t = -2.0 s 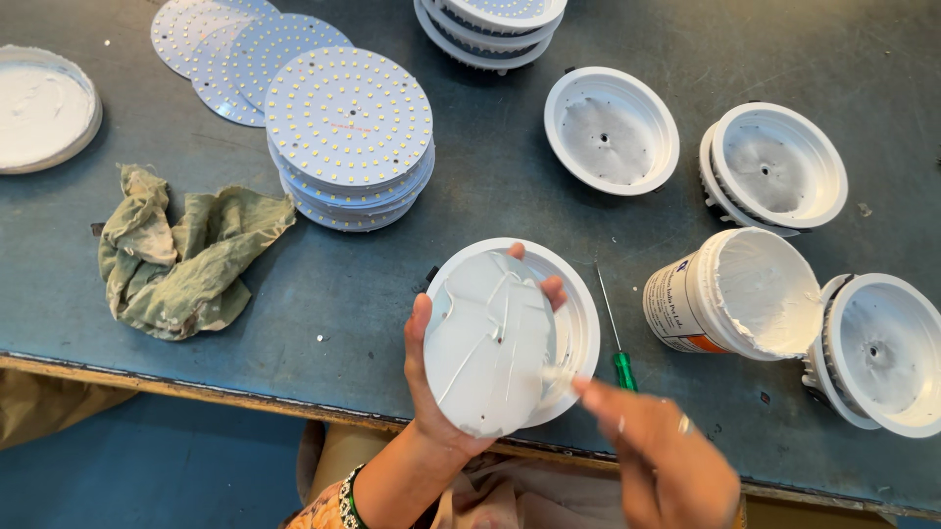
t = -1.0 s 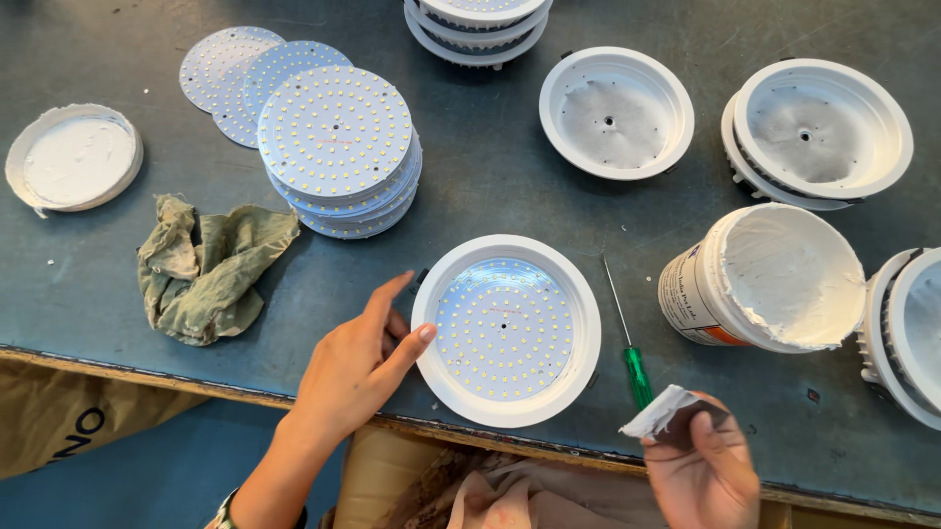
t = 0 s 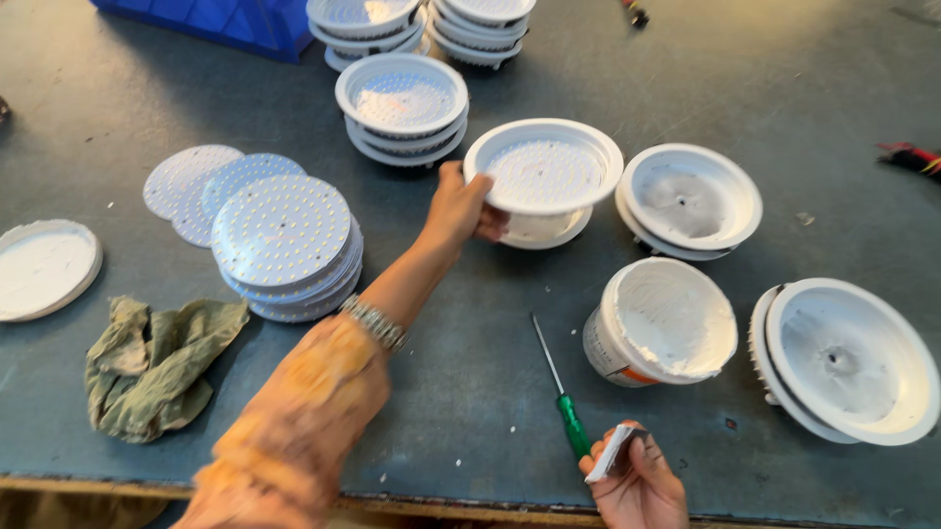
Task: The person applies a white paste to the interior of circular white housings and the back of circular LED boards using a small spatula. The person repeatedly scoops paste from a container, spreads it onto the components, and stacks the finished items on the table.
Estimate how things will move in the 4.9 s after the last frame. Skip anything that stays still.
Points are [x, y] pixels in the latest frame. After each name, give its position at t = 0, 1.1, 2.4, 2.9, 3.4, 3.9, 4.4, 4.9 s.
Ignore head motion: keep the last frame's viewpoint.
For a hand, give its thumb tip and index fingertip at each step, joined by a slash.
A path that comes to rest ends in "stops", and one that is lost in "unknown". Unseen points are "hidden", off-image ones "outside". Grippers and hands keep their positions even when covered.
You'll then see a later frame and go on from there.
round LED board: [543, 173] [543, 118] stops
round white housing: [543, 168] [545, 116] stops
round white housing: [541, 225] [479, 303] [411, 380] [390, 374] [420, 429] [422, 406] stops
small flat metal spatula: [615, 451] [619, 445] [382, 375] [425, 359] [524, 406] [448, 367] [442, 417] [456, 400]
left hand: [484, 177]/[472, 170] [468, 377]/[479, 352] [355, 377]/[350, 334] [344, 387]/[338, 339] [360, 414]/[376, 369] [372, 394]/[380, 358] [364, 389]/[378, 358] [361, 390]/[376, 358]
right hand: [644, 444]/[627, 427] [644, 447]/[628, 426] [408, 427]/[369, 398] [458, 391]/[434, 364] [540, 422]/[549, 403] [481, 401]/[456, 369] [485, 432]/[446, 403] [487, 437]/[456, 403]

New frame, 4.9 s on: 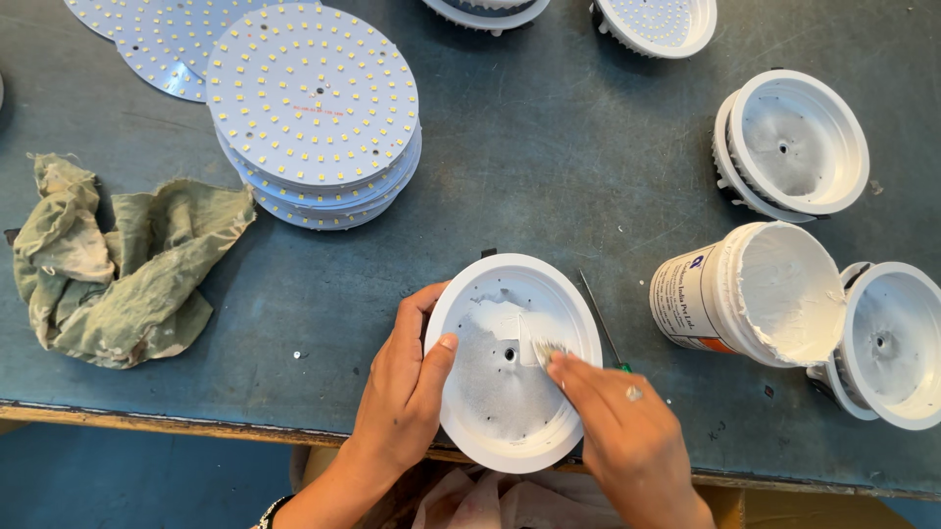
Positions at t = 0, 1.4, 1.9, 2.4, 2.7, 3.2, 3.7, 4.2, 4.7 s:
round white housing: [513, 361] [508, 360] [508, 360] [508, 358] [515, 361] [512, 363] [518, 362] [503, 353] [499, 348]
small flat metal spatula: [550, 354] [491, 317] [474, 325] [463, 377] [506, 407] [477, 402] [487, 409] [880, 312] [790, 315]
left hand: [445, 335]/[451, 294] [442, 332]/[447, 291] [444, 331]/[447, 291] [432, 317]/[442, 288] [438, 320]/[446, 291] [436, 318]/[445, 290] [437, 320]/[447, 288] [435, 318]/[435, 288] [436, 316]/[431, 290]
right hand: [584, 397]/[558, 360] [537, 346]/[501, 319] [525, 354]/[490, 329] [504, 416]/[471, 392] [555, 424]/[521, 406] [526, 426]/[484, 399] [537, 451]/[500, 430] [918, 364]/[910, 324] [796, 317]/[771, 304]

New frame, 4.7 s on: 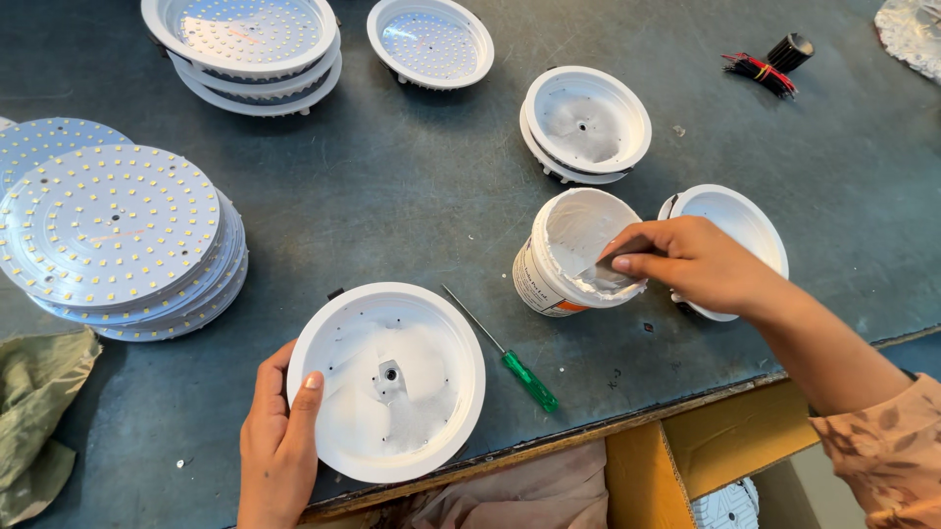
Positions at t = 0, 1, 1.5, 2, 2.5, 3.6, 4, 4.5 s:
round white housing: [387, 381] [387, 382] [383, 386] [381, 387] [378, 384] [372, 378] [371, 358] [372, 401]
small flat metal spatula: [617, 264] [571, 272] [402, 350] [377, 348] [417, 359] [424, 396] [482, 337] [489, 345]
left hand: [309, 373]/[308, 349] [312, 367]/[318, 339] [312, 373]/[324, 339] [308, 372]/[319, 343] [305, 372]/[316, 343] [301, 382]/[303, 350] [271, 436]/[256, 399] [311, 359]/[306, 355]
right hand: [620, 265]/[604, 260] [596, 291]/[559, 268] [444, 383]/[409, 360] [423, 360]/[389, 345] [467, 369]/[424, 362] [481, 395]/[443, 381] [500, 341]/[486, 324] [512, 350]/[497, 323]

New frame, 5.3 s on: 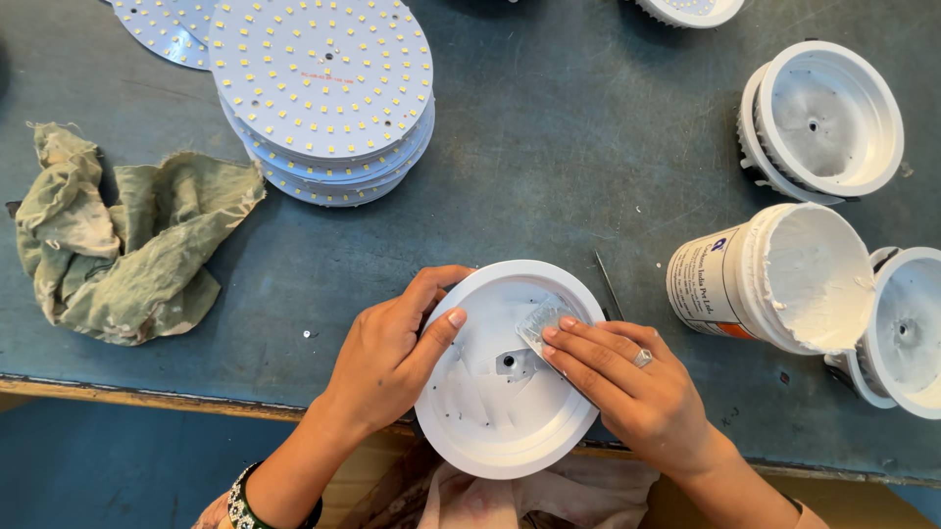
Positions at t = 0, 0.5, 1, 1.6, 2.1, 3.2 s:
round white housing: [509, 367] [513, 369] [511, 365] [509, 351] [512, 350] [543, 352]
small flat metal spatula: [545, 329] [552, 391] [544, 336] [531, 356] [545, 333] [667, 400]
left hand: [460, 312]/[467, 275] [460, 312]/[467, 278] [457, 309]/[461, 277] [449, 300]/[451, 265] [451, 298]/[453, 266] [477, 301]/[456, 266]
right hand: [573, 376]/[549, 343] [582, 438]/[549, 397] [575, 378]/[546, 351] [571, 400]/[540, 371] [585, 366]/[555, 340] [681, 409]/[679, 388]

